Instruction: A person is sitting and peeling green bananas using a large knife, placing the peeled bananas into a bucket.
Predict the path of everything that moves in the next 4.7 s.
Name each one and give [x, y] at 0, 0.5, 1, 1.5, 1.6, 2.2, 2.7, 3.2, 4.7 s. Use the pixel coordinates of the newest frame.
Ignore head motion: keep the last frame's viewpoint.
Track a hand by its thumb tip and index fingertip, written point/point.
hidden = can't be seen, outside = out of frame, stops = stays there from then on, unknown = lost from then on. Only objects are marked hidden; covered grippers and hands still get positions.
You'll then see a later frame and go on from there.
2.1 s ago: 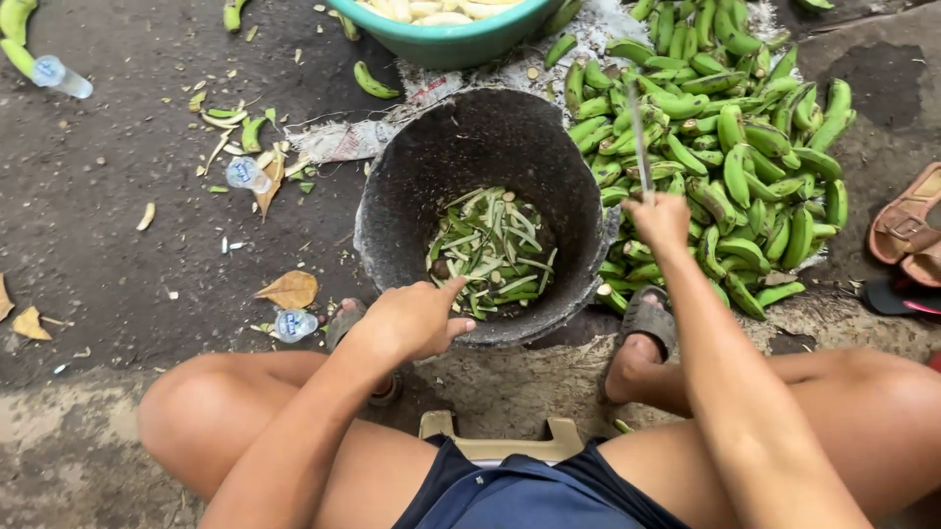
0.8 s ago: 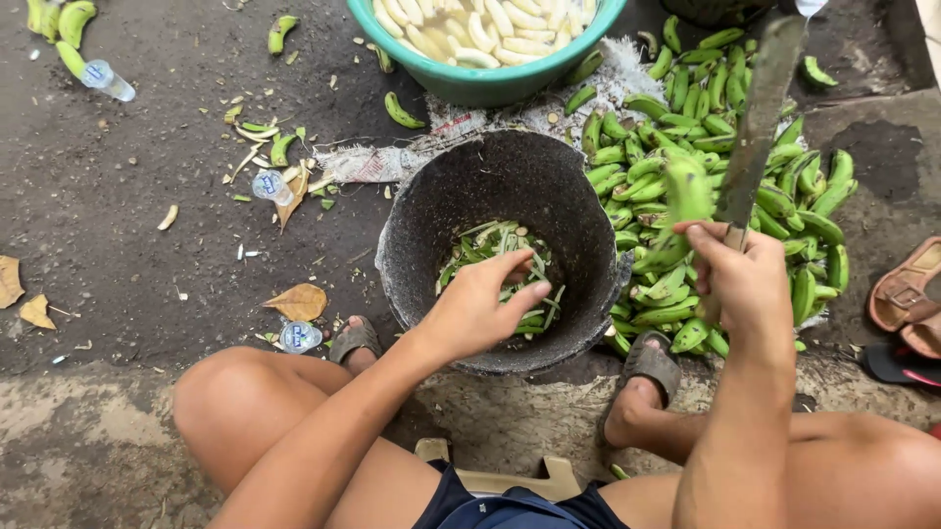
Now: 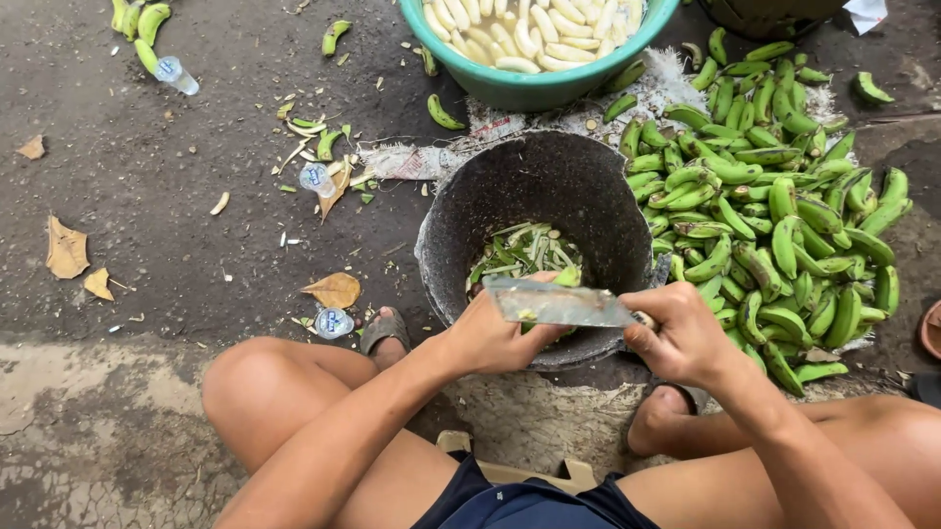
large knife: [566, 306] [547, 289] [639, 184] [643, 175] [628, 187] [554, 292] [548, 276] [579, 260] [545, 261]
green banana: [556, 288] [556, 309] [557, 268] [576, 294] [567, 279] [567, 277] [570, 288] [502, 240] [506, 242]
left hand: [577, 317]/[570, 304] [579, 328]/[567, 316] [552, 284]/[537, 256] [567, 327]/[567, 277] [563, 320]/[563, 273] [581, 310]/[582, 266] [585, 318]/[588, 285] [524, 245]/[519, 212] [470, 219]/[504, 212]
right hand: [622, 329]/[638, 346] [590, 309]/[627, 332] [599, 253]/[591, 279] [603, 258]/[589, 258] [619, 260]/[595, 266] [603, 314]/[635, 334] [596, 300]/[625, 324] [627, 295]/[576, 350] [591, 295]/[563, 347]

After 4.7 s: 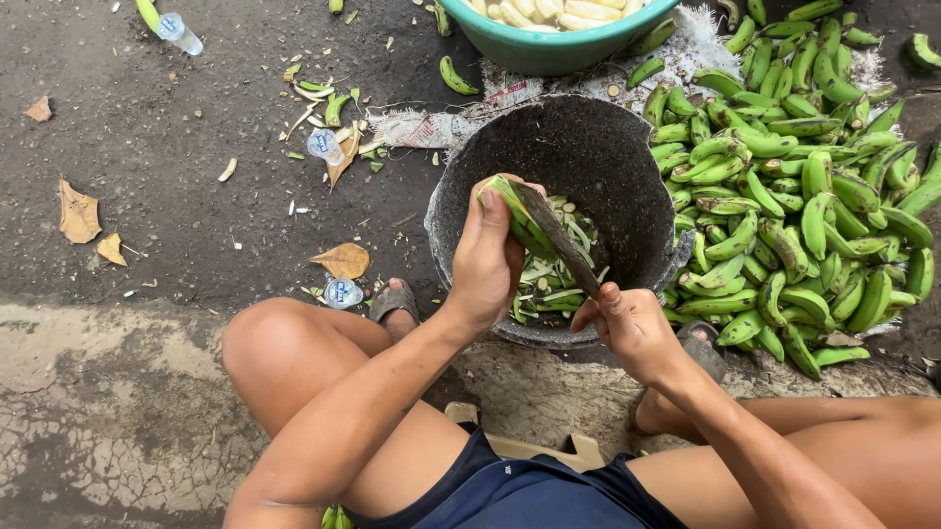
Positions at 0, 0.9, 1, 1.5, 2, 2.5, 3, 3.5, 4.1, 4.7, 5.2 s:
large knife: [560, 242] [561, 249] [565, 234] [655, 186] [662, 157] [628, 180] [578, 250] [571, 259] [561, 254] [568, 259] [569, 269]
green banana: [522, 220] [532, 228] [529, 223] [549, 236] [562, 241] [545, 242] [504, 205] [500, 197] [497, 198] [490, 190] [481, 202]
left hand: [485, 195]/[521, 188] [485, 171]/[525, 184] [481, 173]/[532, 182] [559, 210]/[557, 190] [528, 196]/[563, 184] [540, 198]/[548, 184] [504, 181]/[500, 147] [500, 201]/[521, 160] [479, 193]/[517, 164] [464, 172]/[513, 157] [456, 158]/[508, 162]
right hand: [607, 279]/[575, 331] [612, 270]/[589, 318] [616, 270]/[577, 325] [592, 277]/[590, 283] [614, 257]/[595, 237] [636, 252]/[586, 272] [633, 290]/[564, 341] [620, 301]/[561, 351] [620, 288]/[589, 351] [616, 286]/[645, 336] [620, 295]/[649, 337]

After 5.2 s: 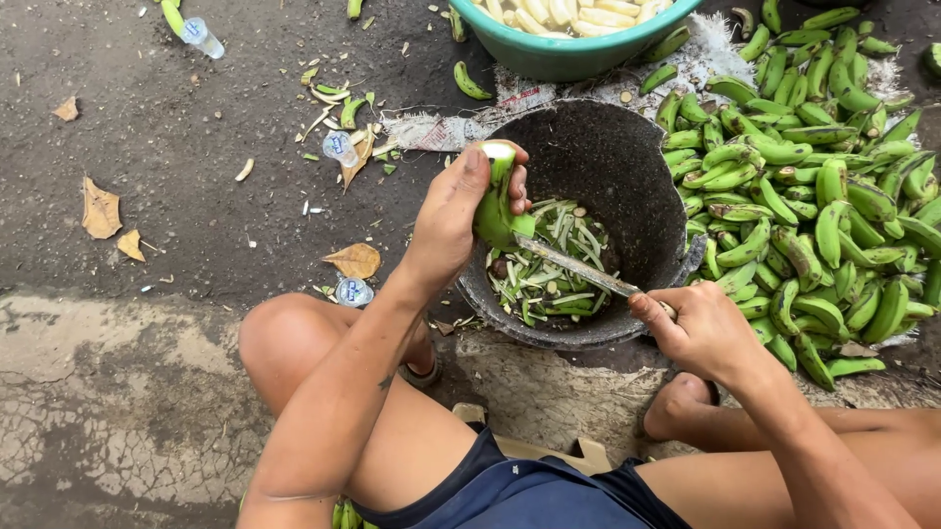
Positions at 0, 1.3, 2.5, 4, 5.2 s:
large knife: [581, 269] [569, 281] [609, 263] [779, 136] [553, 243]
green banana: [497, 198] [484, 216] [560, 267] [587, 255] [510, 197]
left hand: [474, 155]/[524, 160] [428, 169]/[477, 171] [524, 209]/[564, 242] [583, 211]/[609, 243] [475, 188]/[512, 185]
right hand: [632, 296]/[660, 338] [603, 311]/[575, 407] [583, 295]/[582, 289] [670, 243]/[655, 243] [601, 285]/[576, 309]

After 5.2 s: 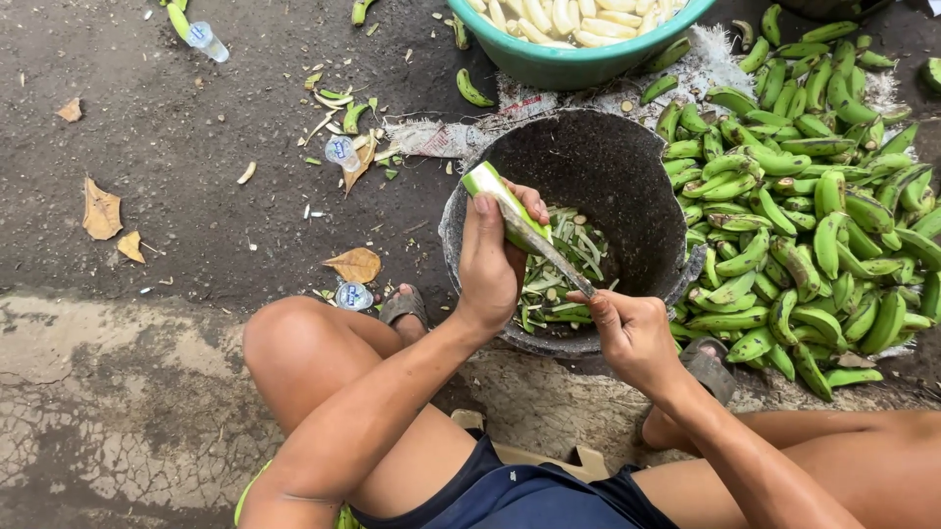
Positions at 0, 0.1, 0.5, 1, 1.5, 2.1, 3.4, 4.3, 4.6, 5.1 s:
large knife: [551, 253] [557, 257] [563, 250] [569, 255] [658, 159] [637, 164] [658, 154] [613, 203] [615, 192] [614, 180]
green banana: [509, 209] [509, 209] [513, 210] [514, 211] [591, 257] [597, 264] [542, 252] [559, 261] [560, 254] [585, 253]
left hand: [474, 200]/[511, 196] [476, 198]/[516, 195] [478, 192]/[522, 188] [482, 212]/[527, 179] [568, 236]/[588, 244] [584, 243]/[584, 268] [506, 196]/[547, 241] [533, 194]/[574, 249] [529, 191]/[571, 238] [602, 259]/[590, 214]
right hand: [598, 296]/[573, 319] [604, 295]/[571, 316] [610, 288]/[582, 307] [613, 291]/[564, 334] [602, 272]/[600, 254] [598, 278]/[590, 265] [631, 239]/[612, 230] [559, 314]/[570, 339] [582, 292]/[565, 283] [574, 280]/[589, 287]

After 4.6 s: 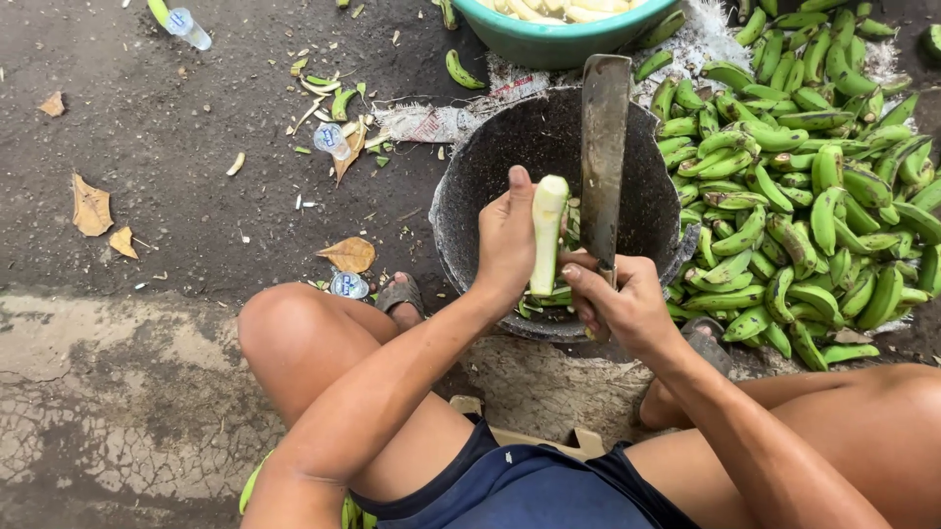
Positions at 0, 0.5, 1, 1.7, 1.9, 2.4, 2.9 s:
large knife: [603, 169] [601, 156] [609, 161] [626, 151] [604, 159] [638, 160] [704, 155]
green banana: [547, 235] [573, 234] [582, 249] [582, 254] [574, 258] [593, 266] [588, 261]
left hand: [514, 170]/[558, 218] [590, 239]/[576, 192] [596, 248]/[587, 203] [588, 287]/[586, 205] [580, 284]/[585, 218] [599, 290]/[601, 230] [584, 291]/[611, 251]
right hand: [570, 273]/[553, 265] [562, 261]/[578, 268] [592, 268]/[587, 274] [583, 260]/[601, 274] [586, 263]/[604, 279] [603, 263]/[605, 287] [621, 254]/[611, 266]

